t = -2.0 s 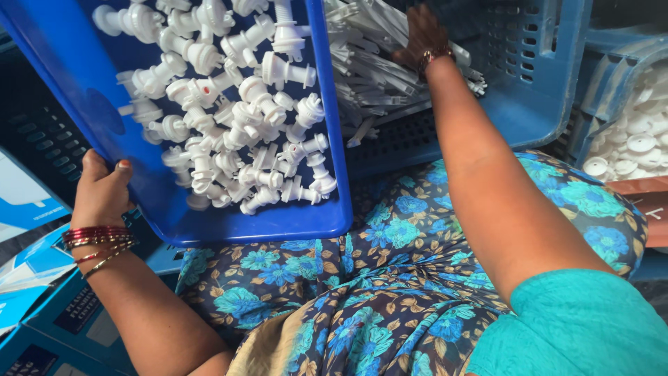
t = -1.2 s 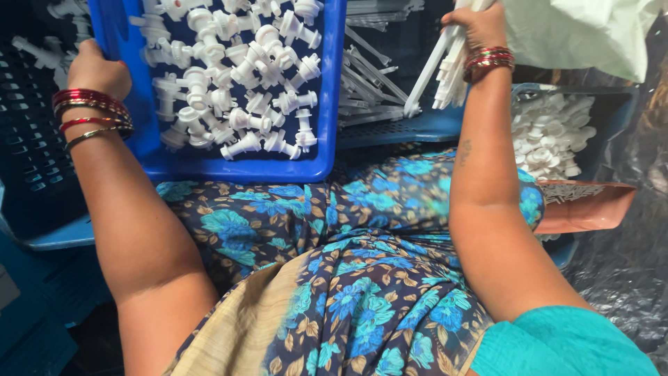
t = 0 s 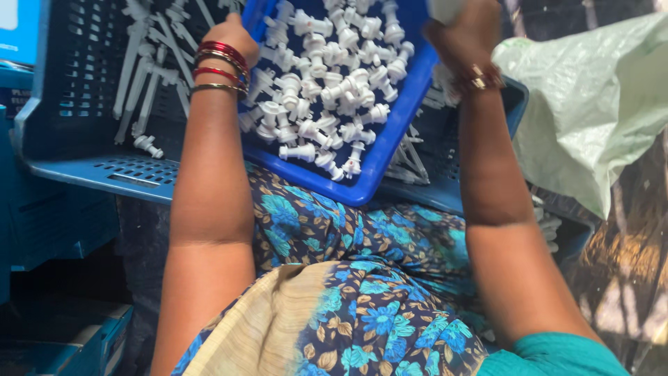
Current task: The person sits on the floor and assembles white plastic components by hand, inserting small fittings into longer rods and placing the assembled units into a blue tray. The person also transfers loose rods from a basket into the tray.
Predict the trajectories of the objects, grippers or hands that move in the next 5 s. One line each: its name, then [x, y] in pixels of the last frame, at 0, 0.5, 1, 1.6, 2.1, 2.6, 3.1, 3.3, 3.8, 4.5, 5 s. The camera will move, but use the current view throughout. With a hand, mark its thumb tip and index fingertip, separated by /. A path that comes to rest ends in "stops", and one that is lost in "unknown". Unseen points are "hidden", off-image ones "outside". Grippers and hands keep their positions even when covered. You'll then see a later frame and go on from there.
blue plastic tray: [350, 42] [350, 43] [348, 52] [347, 51] [344, 46] [349, 51] [348, 70] [330, 92] [307, 64] [287, 56] [302, 69]
bundle of white plastic rods: [447, 26] outside [375, 26] [339, 43] [393, 2] outside [411, 34] hidden hidden hidden hidden
left hand: [245, 42]/[233, 24] [251, 44]/[246, 29] [245, 53]/[248, 42] [248, 50]/[250, 39] [253, 48]/[251, 42] [254, 49]/[249, 36] [241, 53]/[237, 37] [216, 57]/[219, 50] [214, 60]/[205, 39] [199, 58]/[189, 38] [209, 61]/[198, 39]
right hand: [437, 27]/[449, 11] [352, 27]/outside [369, 46]/[373, 3] [353, 71]/[359, 41] [406, 23]/outside [376, 59]/outside [475, 45]/[502, 32] [421, 123]/[437, 105] [360, 127]/[376, 104] [339, 115]/[352, 96] [385, 146]/[400, 119]

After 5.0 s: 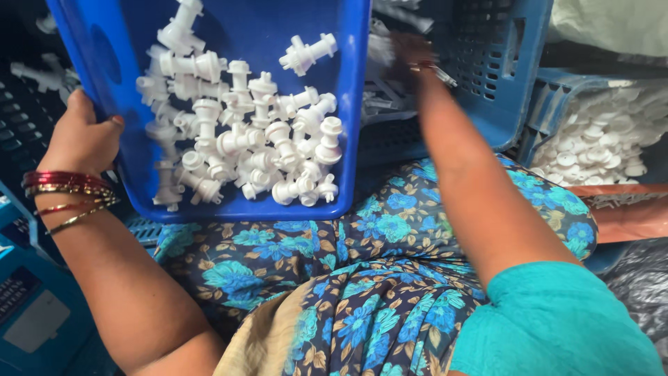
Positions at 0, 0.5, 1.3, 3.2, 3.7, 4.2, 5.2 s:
blue plastic tray: [224, 52] [228, 62] [241, 64] [247, 27] [253, 33] [269, 84] [221, 69]
bundle of white plastic rods: hidden [397, 57] [450, 50] hidden hidden hidden hidden
left hand: [119, 118]/[96, 99] [121, 117]/[94, 99] [127, 112]/[102, 92] [138, 83]/[136, 67] [141, 84]/[144, 76] [131, 114]/[122, 99] [108, 119]/[84, 100]
right hand: [377, 78]/[386, 30] [395, 91]/[403, 30] [425, 74]/[430, 39] unknown

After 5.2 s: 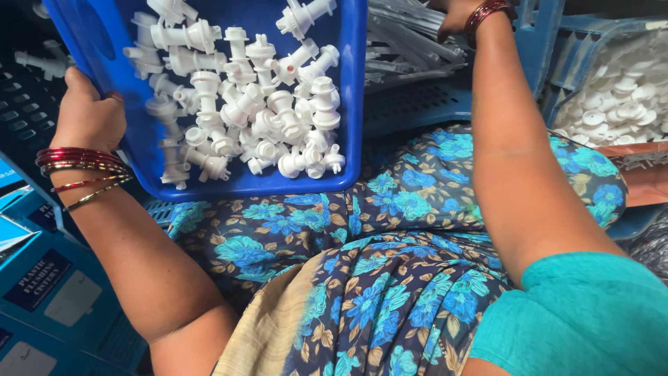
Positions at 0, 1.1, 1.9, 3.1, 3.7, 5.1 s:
blue plastic tray: [221, 37] [214, 24] [220, 20] outside stops
bundle of white plastic rods: [417, 26] [415, 2] [396, 22] outside outside outside
left hand: [115, 95]/[90, 77] [114, 97]/[89, 77] [117, 95]/[92, 79] [148, 47]/[125, 31] [150, 44]/[127, 31] [152, 56]/[126, 38]
right hand: [423, 50]/[420, 11] [406, 26]/outside [388, 49]/[395, 8] outside outside outside

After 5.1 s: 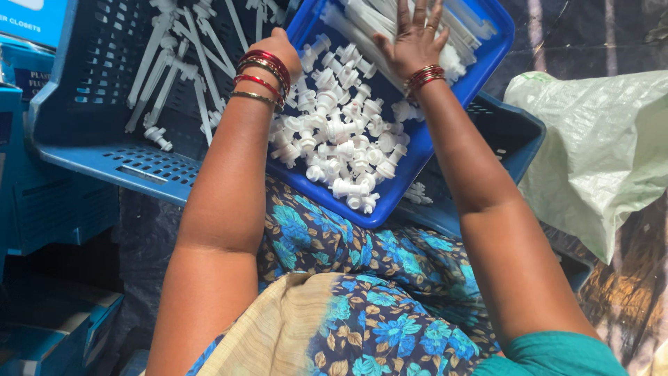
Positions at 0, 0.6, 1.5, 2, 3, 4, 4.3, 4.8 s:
blue plastic tray: [381, 75] [380, 80] [377, 82] [329, 97] [293, 73] [327, 65] [322, 60] [325, 59]
bundle of white plastic rods: hidden hidden hidden hidden hidden [477, 160] [447, 168] [446, 165]
left hand: [285, 65]/[273, 43] [283, 65]/[272, 44] [278, 64]/[269, 45] [246, 64]/[227, 40] [210, 60]/[193, 37] [237, 53]/[225, 30] [234, 43]/[223, 20] [244, 37]/[233, 15]
right hand: [366, 32]/outside [377, 52]/[402, 15] [392, 20]/outside unknown

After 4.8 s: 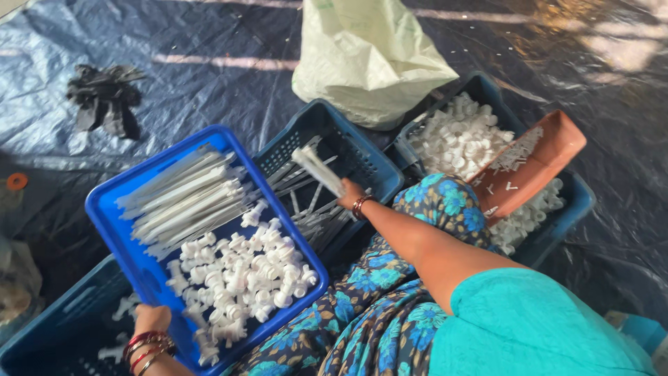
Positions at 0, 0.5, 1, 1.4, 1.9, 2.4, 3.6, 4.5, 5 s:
blue plastic tray: [209, 242] [239, 223] [234, 213] [234, 211] [235, 213] [231, 222] [289, 196] [295, 207] [302, 207]
bundle of white plastic rods: [326, 175] [239, 148] [190, 182] [188, 184] [176, 176] hidden hidden hidden hidden
left hand: [160, 306]/[144, 305] [176, 293]/[163, 293] [179, 286]/[165, 287] [180, 284]/[161, 288] [178, 283]/[164, 284] [179, 289]/[161, 292] [286, 284]/[264, 281] [298, 366]/[275, 350] outside
right hand: [330, 196]/[335, 174] [262, 166]/[252, 150] [231, 202]/[204, 169] [236, 191]/[218, 171] [201, 157]/[185, 139] [314, 236]/[311, 224] [368, 189]/[368, 178] [373, 196]/[378, 175] [367, 208]/[368, 190]

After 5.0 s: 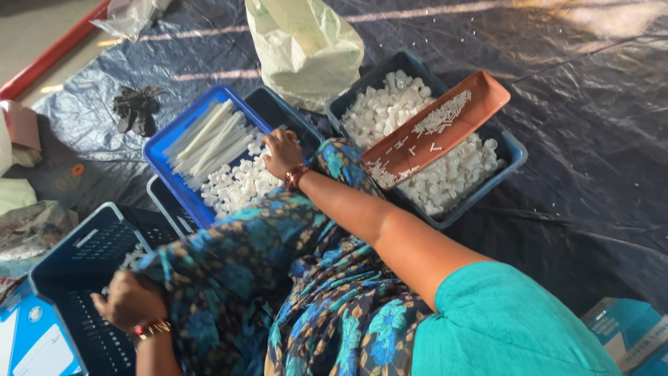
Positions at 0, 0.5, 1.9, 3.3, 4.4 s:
left hand: [128, 278]/[133, 279] [195, 261]/[208, 261] [295, 250]/[288, 248] [229, 115]/[255, 109] [245, 216]/[239, 200]
right hand: [262, 155]/[260, 139] [258, 218]/[278, 211] [409, 144]/[422, 130] [406, 156]/[405, 156] [377, 126]/[380, 123]

